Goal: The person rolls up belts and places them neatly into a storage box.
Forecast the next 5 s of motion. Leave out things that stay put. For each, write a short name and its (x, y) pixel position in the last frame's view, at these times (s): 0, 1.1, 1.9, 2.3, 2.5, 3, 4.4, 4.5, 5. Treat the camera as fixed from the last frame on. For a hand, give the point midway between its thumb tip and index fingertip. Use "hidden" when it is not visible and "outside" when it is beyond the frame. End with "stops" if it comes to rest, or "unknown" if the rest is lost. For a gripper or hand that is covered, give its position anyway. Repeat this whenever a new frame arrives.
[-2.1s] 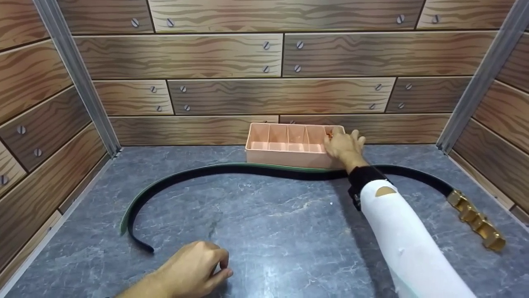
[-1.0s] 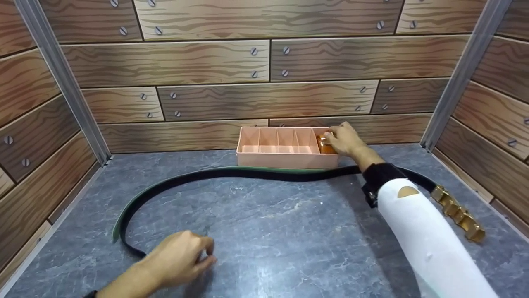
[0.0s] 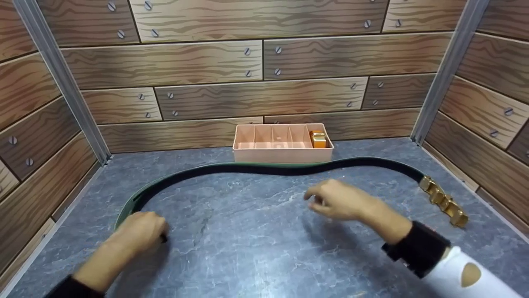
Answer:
black belt with gold buckle: (264, 171) (249, 172) stops
left hand: (172, 240) (257, 277) (277, 279) (276, 268) (275, 269) (268, 277) (279, 263) (276, 264) (270, 264)
right hand: (313, 207) (298, 265) (296, 261) (293, 273) (294, 271) (298, 273) (282, 272) (284, 271) (278, 268)

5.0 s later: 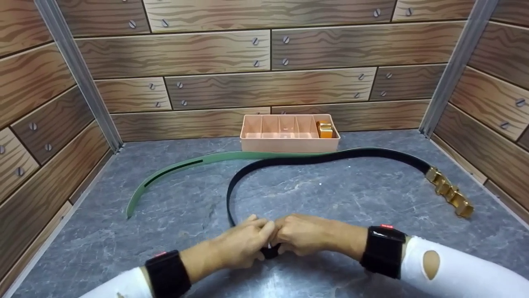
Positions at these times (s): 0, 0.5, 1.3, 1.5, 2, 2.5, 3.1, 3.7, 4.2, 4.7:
black belt with gold buckle: (259, 164) (258, 170) (279, 167) (277, 167) (274, 201) (284, 203) (292, 202) (292, 203) (286, 203) (282, 185)
left hand: (275, 248) (273, 251) (273, 255) (274, 257) (255, 261) (245, 263) (243, 269) (237, 269) (245, 260) (247, 257)
right hand: (284, 252) (280, 252) (251, 197) (248, 195) (292, 200) (302, 201) (310, 200) (311, 201) (307, 207) (251, 247)

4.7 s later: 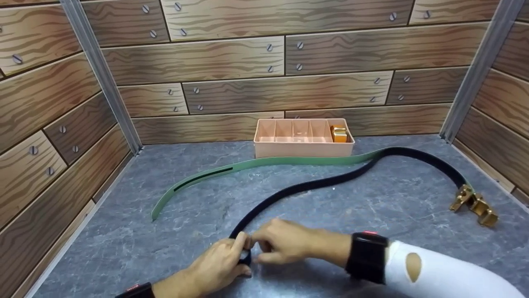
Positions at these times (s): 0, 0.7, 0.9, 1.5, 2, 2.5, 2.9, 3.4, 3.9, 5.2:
left hand: (260, 260) (253, 260) (250, 257) (260, 267) (269, 264) (283, 261) (286, 256) stops
right hand: (264, 250) (256, 264) (255, 264) (266, 271) (275, 272) (291, 268) (301, 266) stops

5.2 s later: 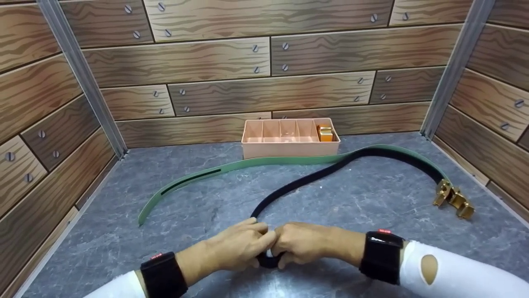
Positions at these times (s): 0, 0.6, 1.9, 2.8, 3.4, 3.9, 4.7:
black belt with gold buckle: (281, 191) (280, 192) (277, 196) (275, 203) (273, 206) (269, 212) (267, 218)

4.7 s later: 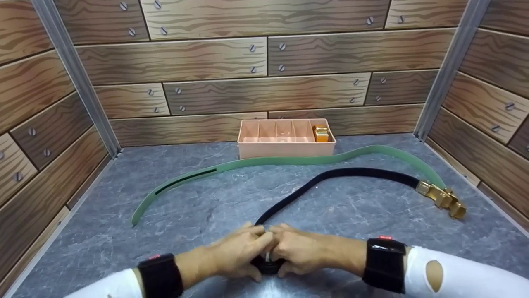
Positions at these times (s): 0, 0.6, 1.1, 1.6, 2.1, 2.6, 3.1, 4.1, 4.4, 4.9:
black belt with gold buckle: (263, 219) (260, 225) (262, 227) (266, 232) (270, 240) (269, 241) (271, 242) (270, 241) (270, 243) (271, 256)
left hand: (275, 265) (275, 266) (277, 268) (279, 269) (279, 273) (276, 271) (278, 274) (275, 273) (283, 273) (278, 270)

